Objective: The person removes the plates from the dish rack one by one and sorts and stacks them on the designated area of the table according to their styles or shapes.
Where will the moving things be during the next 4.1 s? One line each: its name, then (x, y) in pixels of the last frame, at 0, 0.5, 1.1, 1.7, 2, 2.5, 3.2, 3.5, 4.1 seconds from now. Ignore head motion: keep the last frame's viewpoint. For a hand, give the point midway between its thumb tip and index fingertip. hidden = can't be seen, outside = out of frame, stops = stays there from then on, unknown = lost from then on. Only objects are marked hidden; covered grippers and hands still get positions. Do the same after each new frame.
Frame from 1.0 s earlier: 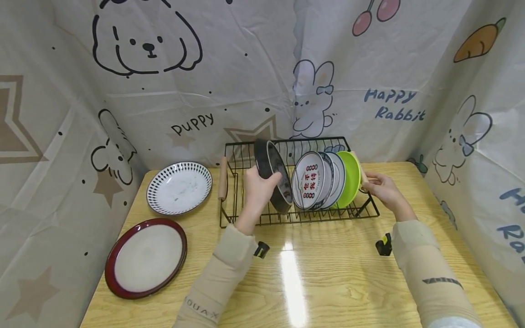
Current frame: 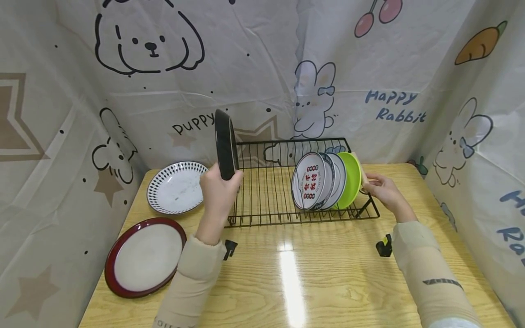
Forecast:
cream plate with dark red rim: (226, 155) (207, 160) (182, 182) (157, 218) (146, 233) (141, 249) (146, 255) stops
left hand: (228, 175) (210, 180) (188, 198) (167, 233) (158, 246) (155, 258) (157, 268) stops

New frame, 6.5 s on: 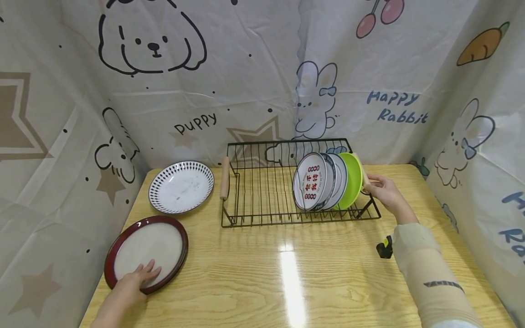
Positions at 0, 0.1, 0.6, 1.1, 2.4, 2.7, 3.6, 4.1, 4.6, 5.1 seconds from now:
left hand: (153, 279) (155, 278) (168, 228) (199, 178) (223, 180) stops
right hand: (356, 178) (356, 178) (356, 179) (355, 178) (356, 178) (356, 177) (350, 168) (351, 175) stops

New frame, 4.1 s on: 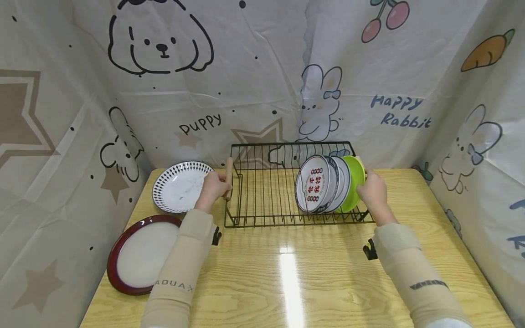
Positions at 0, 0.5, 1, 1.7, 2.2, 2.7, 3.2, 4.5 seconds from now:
lime green plate: (351, 184) (351, 184) (351, 181) (370, 154) (406, 154) (404, 182) (394, 197) (389, 205)
right hand: (354, 178) (354, 179) (355, 175) (382, 156) (415, 168) (407, 196) (396, 212) (391, 224)

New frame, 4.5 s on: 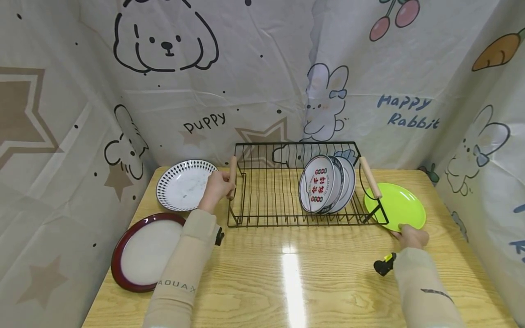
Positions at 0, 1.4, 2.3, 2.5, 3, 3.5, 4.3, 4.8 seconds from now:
right hand: (396, 226) (412, 214) (373, 160) (355, 166) (342, 174) (343, 178) (343, 178) (349, 172)

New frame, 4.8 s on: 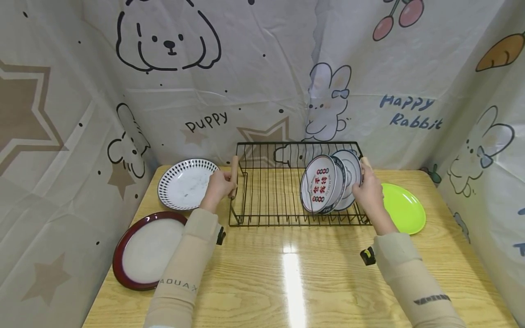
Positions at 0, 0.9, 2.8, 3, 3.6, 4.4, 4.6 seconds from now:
white plate with thin blue rim and center emblem: (345, 180) (382, 166) (425, 272) (419, 273) (406, 276) (400, 273) (400, 272)
right hand: (350, 172) (398, 169) (442, 276) unknown

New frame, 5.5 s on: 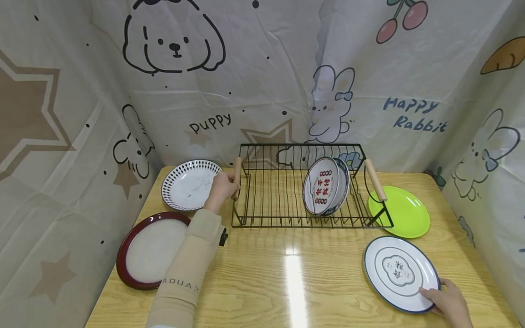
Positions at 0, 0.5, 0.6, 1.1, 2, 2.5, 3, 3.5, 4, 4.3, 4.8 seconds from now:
plate with dark teal lettered rim: (336, 186) (336, 186) (336, 186) (336, 186) (336, 186) (337, 187) (337, 186) (339, 185) (346, 178) (356, 175) (388, 179)
right hand: (417, 283) (436, 249) (439, 234) (390, 179) (338, 179) (336, 185) (334, 183) (340, 179) (350, 174) (362, 171) (399, 179)

